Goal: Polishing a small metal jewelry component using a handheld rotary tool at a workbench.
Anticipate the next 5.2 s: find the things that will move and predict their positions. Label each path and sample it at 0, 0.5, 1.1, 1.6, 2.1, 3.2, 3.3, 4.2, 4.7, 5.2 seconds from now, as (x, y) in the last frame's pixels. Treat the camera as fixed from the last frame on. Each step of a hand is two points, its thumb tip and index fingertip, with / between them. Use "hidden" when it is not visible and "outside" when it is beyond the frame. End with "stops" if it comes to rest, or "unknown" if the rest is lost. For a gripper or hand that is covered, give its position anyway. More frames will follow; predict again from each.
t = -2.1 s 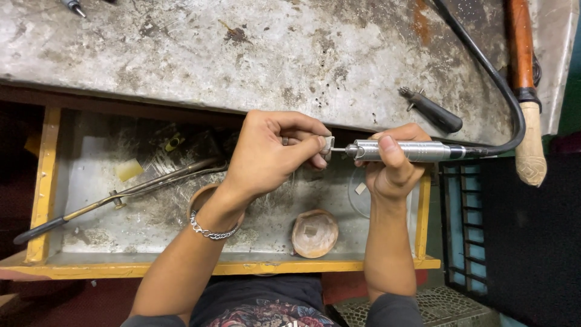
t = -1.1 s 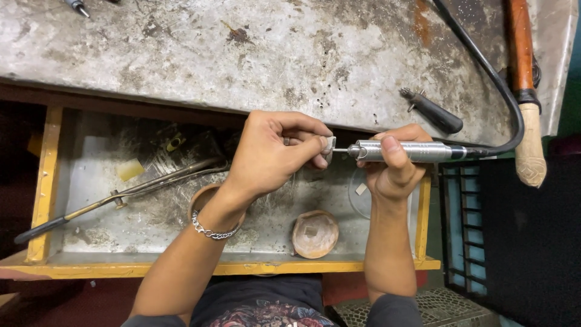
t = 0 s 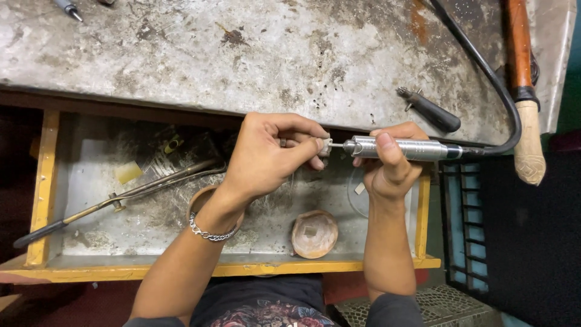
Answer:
right hand: (380, 136)/(376, 136) (382, 135)/(378, 135) (382, 133)/(377, 134) (382, 134)/(378, 134) (389, 134)/(382, 135) (386, 133)/(380, 133) (383, 133)/(377, 134) (380, 127)/(375, 132) (378, 126)/(374, 130) (375, 125)/(373, 128)

